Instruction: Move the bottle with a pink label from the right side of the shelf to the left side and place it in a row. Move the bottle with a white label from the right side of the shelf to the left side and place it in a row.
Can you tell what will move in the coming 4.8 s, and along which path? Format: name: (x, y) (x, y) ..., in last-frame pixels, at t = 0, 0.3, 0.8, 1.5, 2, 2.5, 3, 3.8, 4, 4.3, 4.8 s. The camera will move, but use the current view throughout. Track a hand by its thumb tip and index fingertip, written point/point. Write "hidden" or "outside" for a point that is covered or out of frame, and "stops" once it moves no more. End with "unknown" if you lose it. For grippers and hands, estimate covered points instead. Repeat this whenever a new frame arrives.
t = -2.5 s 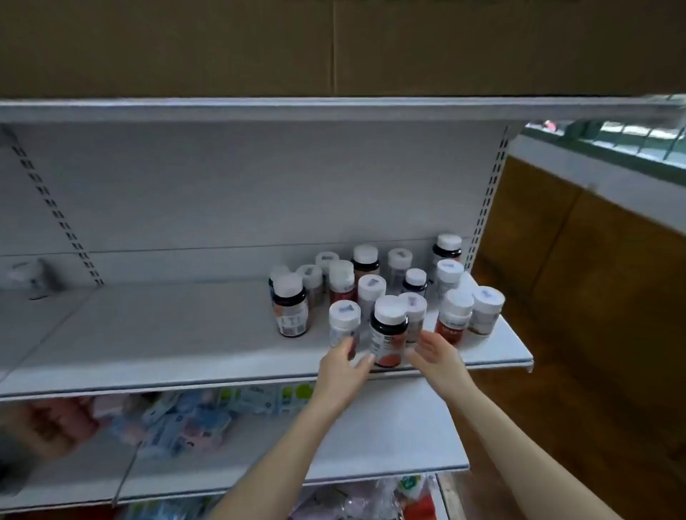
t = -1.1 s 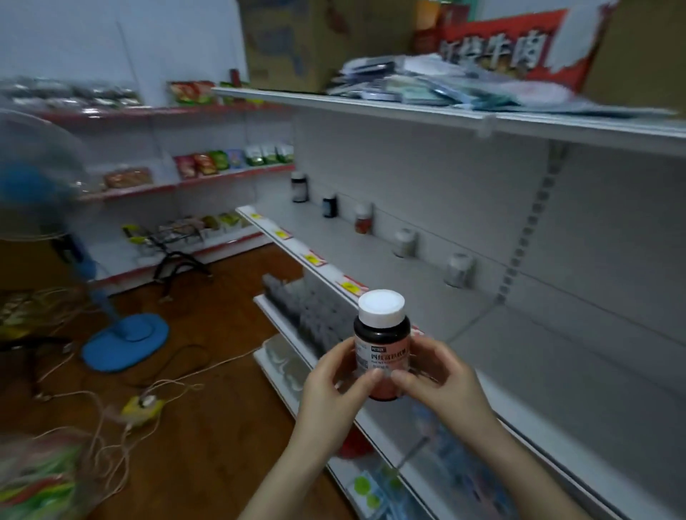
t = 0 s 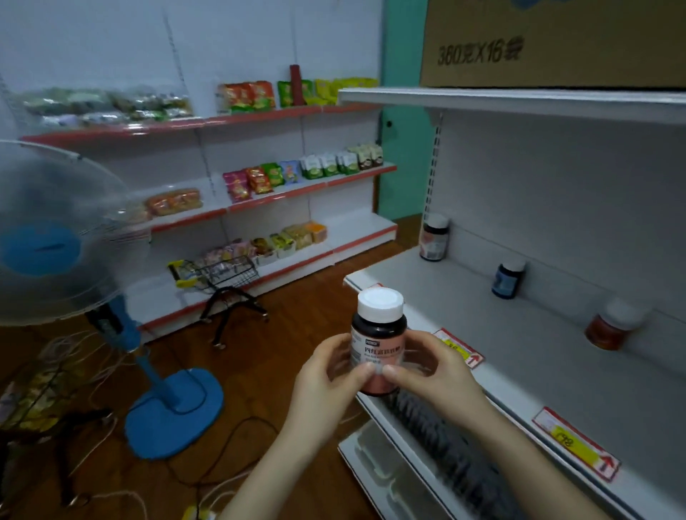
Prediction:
dark bottle with pink label: (378, 341) (385, 297) (410, 251) (427, 260) (448, 250) (454, 247) stops
left hand: (371, 364)/(359, 329) (376, 312)/(375, 286) (398, 259)/(404, 243) (415, 261)/(425, 255) (430, 257)/(439, 258) (434, 256)/(444, 256) (437, 263)/(445, 265) outside unknown
right hand: (375, 372)/(387, 332) (381, 318)/(396, 293) (402, 261)/(419, 248) (413, 264)/(437, 260) (436, 257)/(460, 253) (442, 250)/(465, 247) (454, 271)/(463, 273) outside unknown

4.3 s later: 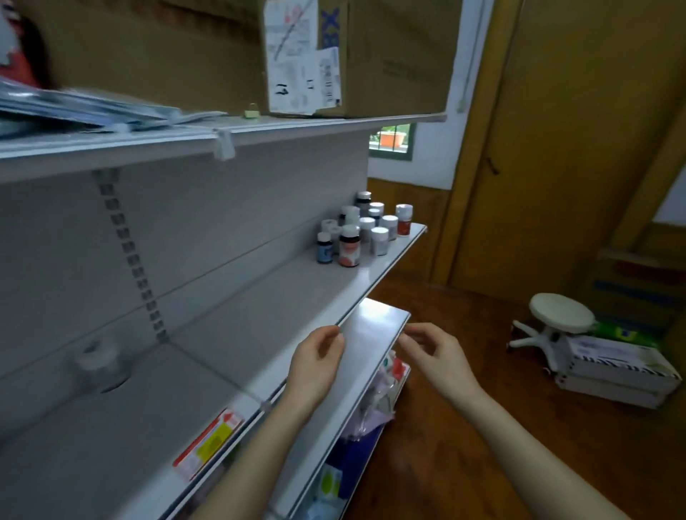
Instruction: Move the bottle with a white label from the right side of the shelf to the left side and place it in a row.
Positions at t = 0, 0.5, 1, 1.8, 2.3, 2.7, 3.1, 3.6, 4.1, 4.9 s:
white bottle with white label: (379, 240) (379, 240) (379, 240) (388, 227) (377, 248) (355, 316) (304, 365) (191, 342) (165, 339) (148, 332)
left hand: (344, 334)/(344, 324) (414, 260)/(410, 257) (394, 244)/(385, 245) (388, 231)/(385, 227) (381, 247)/(379, 242) (365, 315)/(350, 317) (312, 377)/(296, 367) (190, 353)/(177, 357) (168, 358)/(170, 355) (170, 345)/(175, 347)
right hand: (399, 337)/(399, 328) (453, 264)/(452, 261) (414, 240)/(411, 239) (391, 218)/(389, 218) (376, 239)/(375, 242) (355, 300)/(354, 304) (313, 359)/(302, 349) (200, 339)/(187, 327) (171, 342)/(165, 328) (170, 331)/(170, 320)

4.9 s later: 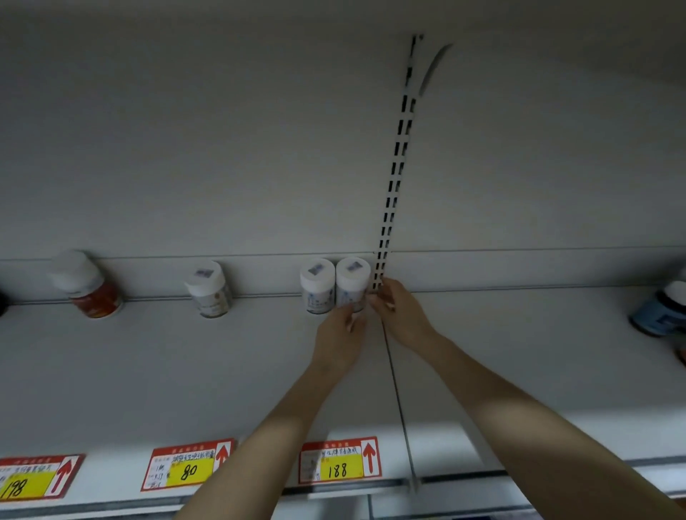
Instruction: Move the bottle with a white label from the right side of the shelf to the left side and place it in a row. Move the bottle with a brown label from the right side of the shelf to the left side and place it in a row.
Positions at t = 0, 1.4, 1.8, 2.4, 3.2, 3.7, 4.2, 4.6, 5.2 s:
white bottle with brown-banded label: outside outside outside outside outside (268, 515) (198, 370) (227, 350) (238, 294)
left hand: (359, 315)/(362, 319) outside outside outside outside outside/(236, 500) (186, 374)/(187, 359) (219, 359)/(223, 343) (230, 326)/(240, 330)
right hand: (370, 296)/(379, 280) outside outside outside outside (283, 484)/(274, 473) (216, 360)/(214, 343) (238, 352)/(245, 331) (246, 302)/(258, 282)

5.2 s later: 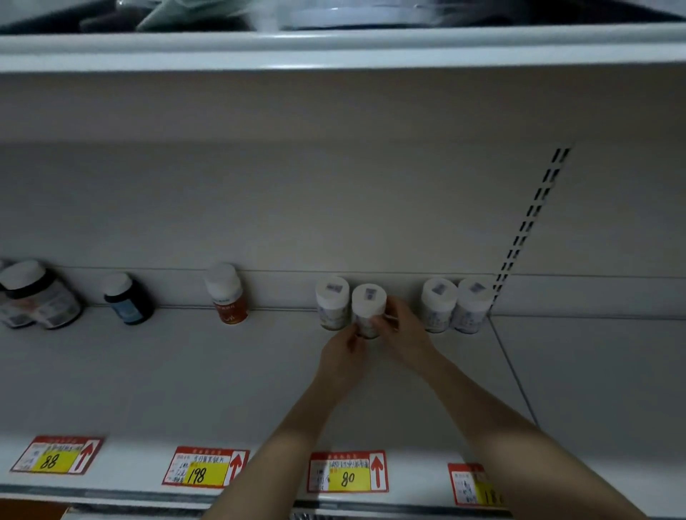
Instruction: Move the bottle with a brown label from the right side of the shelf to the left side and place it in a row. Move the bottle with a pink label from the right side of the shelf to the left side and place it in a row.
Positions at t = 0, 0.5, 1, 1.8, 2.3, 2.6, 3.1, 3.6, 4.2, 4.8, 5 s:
left hand: (358, 339)/(364, 344) (364, 331)/(368, 332) (390, 351)/(394, 347) outside outside outside outside outside outside outside outside
right hand: (372, 317)/(378, 298) (369, 310)/(377, 290) (427, 347)/(428, 335) outside outside outside outside outside outside outside outside

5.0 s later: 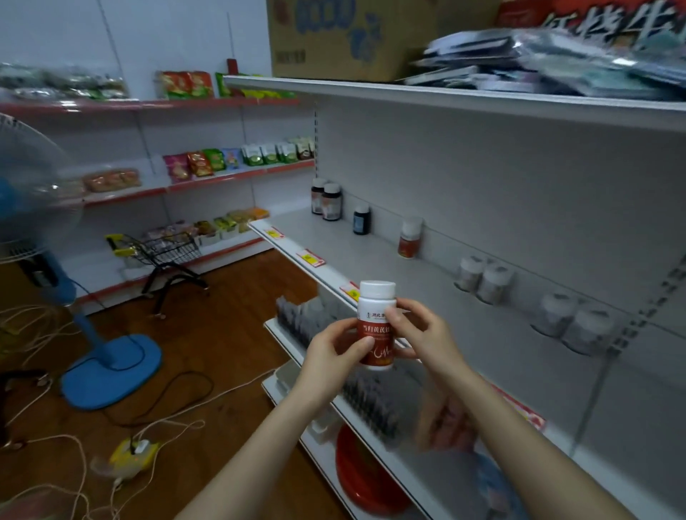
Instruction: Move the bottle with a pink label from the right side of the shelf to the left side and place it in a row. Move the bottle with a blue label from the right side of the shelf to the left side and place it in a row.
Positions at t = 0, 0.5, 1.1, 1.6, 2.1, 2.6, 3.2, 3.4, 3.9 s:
white bottle with red label: (376, 325) (339, 243) (389, 251) (421, 253) (426, 245) stops
left hand: (372, 335)/(367, 311) (335, 250)/(337, 240) (379, 255)/(389, 246) (405, 257)/(411, 259) (409, 254)/(412, 259) (401, 249)/(406, 256) (551, 350)/(566, 353) outside outside
right hand: (386, 307)/(386, 300) (343, 239)/(343, 229) (384, 255)/(397, 248) (416, 260)/(428, 256) (421, 254)/(435, 248) (427, 260)/(441, 262) (615, 418)/(649, 429) outside unknown

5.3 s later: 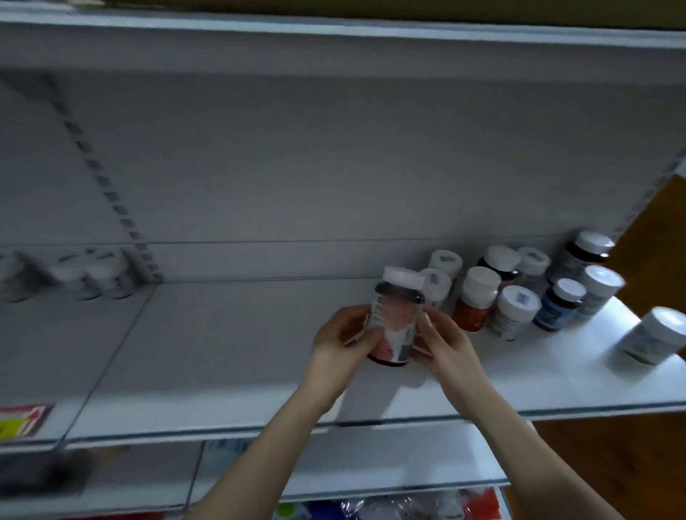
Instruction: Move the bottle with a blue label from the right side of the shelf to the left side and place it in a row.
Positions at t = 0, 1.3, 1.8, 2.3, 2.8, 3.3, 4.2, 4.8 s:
dark bottle with pink label: (394, 317) outside outside outside outside outside outside outside
left hand: (378, 331)/(380, 312) outside outside outside outside outside outside outside
right hand: (416, 316)/(406, 312) outside outside outside outside outside outside outside

